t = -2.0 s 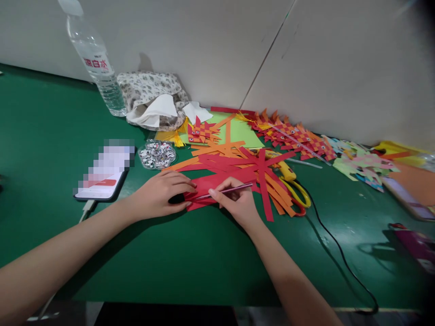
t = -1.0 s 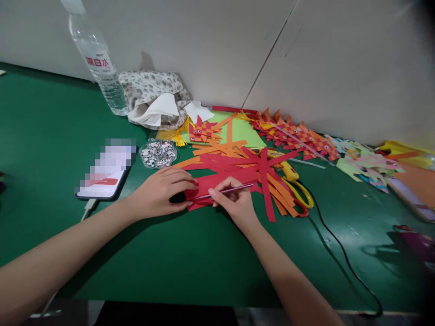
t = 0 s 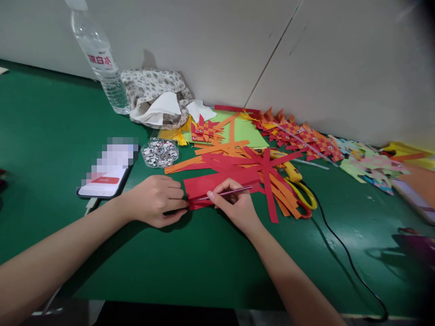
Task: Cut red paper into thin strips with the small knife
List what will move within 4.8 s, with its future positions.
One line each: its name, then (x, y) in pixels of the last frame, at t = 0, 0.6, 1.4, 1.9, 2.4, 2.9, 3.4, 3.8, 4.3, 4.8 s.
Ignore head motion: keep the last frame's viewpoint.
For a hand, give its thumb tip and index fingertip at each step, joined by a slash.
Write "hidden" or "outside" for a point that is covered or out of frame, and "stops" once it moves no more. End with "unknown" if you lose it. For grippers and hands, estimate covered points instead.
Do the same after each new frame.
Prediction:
small pink craft knife: (223, 194) (226, 192) (222, 196) (221, 195) (225, 193) (221, 195) (238, 190) (257, 186) (255, 189) (250, 192)
left hand: (187, 209)/(185, 209) (186, 208)/(182, 211) (186, 211)/(177, 213) (184, 214)/(186, 213) (184, 214)/(187, 213) (184, 214)/(186, 213) (184, 214)/(186, 213) (185, 213)/(187, 212) (188, 205)/(181, 208) (191, 197)/(196, 197)
right hand: (208, 193)/(218, 199) (212, 191)/(222, 197) (207, 195)/(216, 201) (207, 195)/(216, 201) (210, 192)/(220, 198) (206, 196)/(215, 201) (222, 187)/(232, 193) (240, 183)/(249, 188) (239, 187)/(246, 191) (232, 192)/(240, 197)

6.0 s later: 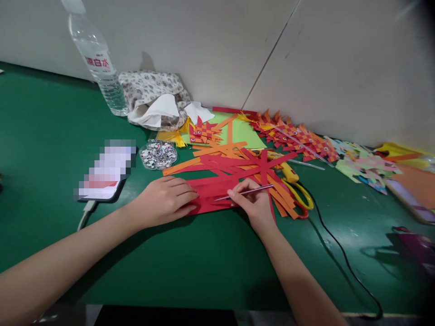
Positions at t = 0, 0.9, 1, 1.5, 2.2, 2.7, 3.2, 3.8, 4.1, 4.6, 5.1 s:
small pink craft knife: (243, 193) (235, 196) (234, 196) (241, 195) (262, 190) (282, 191) (237, 197) (249, 196) (259, 193) (267, 192) (262, 192)
left hand: (196, 205)/(197, 198) (193, 198)/(195, 197) (193, 198)/(195, 197) (193, 199)/(194, 198) (193, 198)/(194, 198) (193, 199)/(193, 198) (193, 199)/(194, 198) (193, 199)/(194, 199) (193, 198)/(194, 198) stops
right hand: (228, 191)/(238, 197) (221, 195)/(229, 199) (220, 195)/(228, 200) (227, 192)/(236, 198) (246, 187)/(255, 194) (264, 185)/(275, 193) (222, 195)/(230, 200) (233, 192)/(243, 198) (242, 189)/(251, 197) (250, 187)/(258, 195) (246, 188)/(255, 194)

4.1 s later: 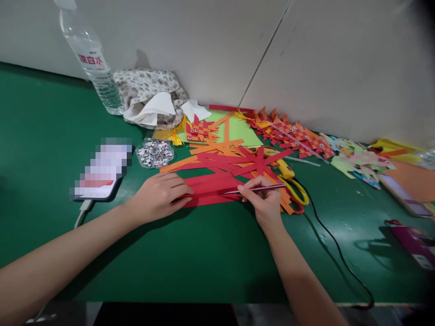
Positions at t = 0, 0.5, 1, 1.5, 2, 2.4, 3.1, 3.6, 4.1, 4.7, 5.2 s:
small pink craft knife: (255, 189) (263, 188) (258, 188) (237, 192) (249, 190) (256, 189) (245, 192) (256, 189) (261, 185) stops
folded red paper sheet: (202, 190) (202, 189) (201, 189) (201, 188) (201, 189) (201, 189) (201, 190) (201, 189) (200, 190) (198, 188) (189, 188)
left hand: (190, 195)/(190, 195) (188, 194)/(187, 195) (187, 193)/(187, 195) (186, 194)/(187, 196) (186, 194)/(187, 196) (188, 194)/(187, 196) (187, 195)/(188, 196) (187, 195)/(187, 197) (187, 194)/(187, 196) (186, 194)/(191, 190) (210, 193)/(217, 186)
right hand: (238, 186)/(247, 193) (245, 184)/(254, 191) (242, 185)/(251, 190) (222, 191)/(230, 195) (234, 188)/(241, 193) (241, 185)/(249, 191) (230, 190)/(237, 194) (241, 185)/(248, 191) (246, 182)/(254, 186) stops

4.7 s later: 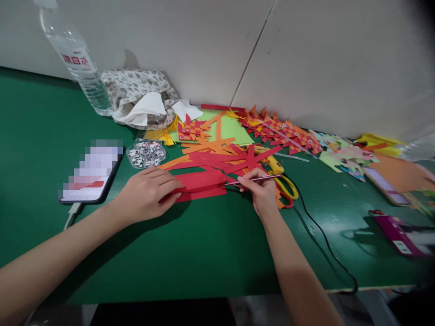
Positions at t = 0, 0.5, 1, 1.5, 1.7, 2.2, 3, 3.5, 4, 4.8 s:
small pink craft knife: (254, 180) (251, 182) (253, 181) (242, 184) (247, 183) (251, 183) (253, 183) (249, 185) (247, 184) (253, 183)
folded red paper sheet: (189, 187) (180, 187) stops
left hand: (177, 193)/(181, 188) (201, 191)/(208, 184) (204, 191)/(208, 188) stops
right hand: (237, 179)/(245, 183) (236, 179)/(244, 183) (238, 180)/(245, 184) (227, 184)/(235, 186) (232, 181)/(240, 186) (237, 180)/(245, 185) (238, 180)/(246, 186) (234, 181)/(242, 187) (231, 182)/(239, 187) (239, 181)/(246, 185)

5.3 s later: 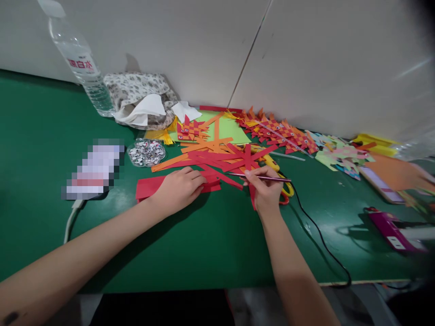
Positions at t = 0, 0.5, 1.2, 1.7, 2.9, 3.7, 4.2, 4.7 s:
small pink craft knife: (260, 177) (238, 183) (254, 180) (244, 181) (253, 178) (234, 178) (253, 173) (254, 175)
folded red paper sheet: (178, 186) (178, 186) (178, 186) (178, 186) (179, 184) (190, 176) (206, 156) (204, 173)
thin red paper strip: hidden hidden hidden hidden hidden (199, 193) (198, 160) hidden
left hand: (201, 186)/(203, 185) (200, 186)/(203, 184) (200, 185)/(203, 184) (203, 187)/(207, 184) (202, 200)/(205, 192) (201, 202)/(213, 198) (168, 161)/(153, 169) (177, 172)/(160, 166)
right hand: (245, 172)/(251, 178) (224, 181)/(230, 185) (240, 176)/(248, 182) (229, 179)/(236, 184) (237, 175)/(247, 181) (223, 179)/(224, 183) (239, 171)/(240, 178) (242, 175)/(241, 178)

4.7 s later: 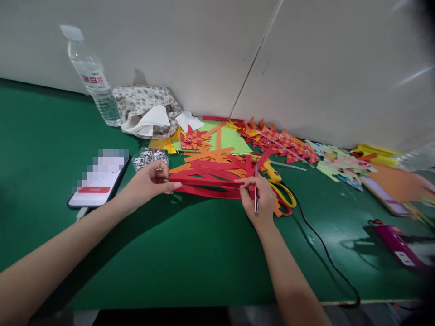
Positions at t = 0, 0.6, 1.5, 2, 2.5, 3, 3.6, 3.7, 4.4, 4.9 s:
small pink craft knife: (256, 187) (271, 188) (216, 201) (208, 202) (209, 201) (215, 200) (213, 205) (209, 204) (207, 209) (218, 205)
folded red paper sheet: (207, 185) (213, 191) (207, 190) (206, 189) (205, 189) (207, 189) (209, 187) (209, 188) (210, 185) (204, 152)
left hand: (181, 184)/(164, 178) (181, 200)/(186, 194) (177, 203)/(182, 192) (178, 204)/(181, 192) (181, 205)/(181, 193) (181, 205)/(179, 193) (175, 198)/(176, 199) (175, 199)/(177, 198) (175, 195)/(176, 196) (170, 173)/(168, 175)
right hand: (245, 187)/(243, 190) (251, 179)/(259, 176) (197, 199)/(204, 203) (189, 199)/(197, 205) (191, 198)/(199, 203) (197, 196)/(206, 201) (194, 201)/(203, 206) (191, 202)/(198, 206) (190, 205)/(198, 211) (202, 194)/(195, 193)

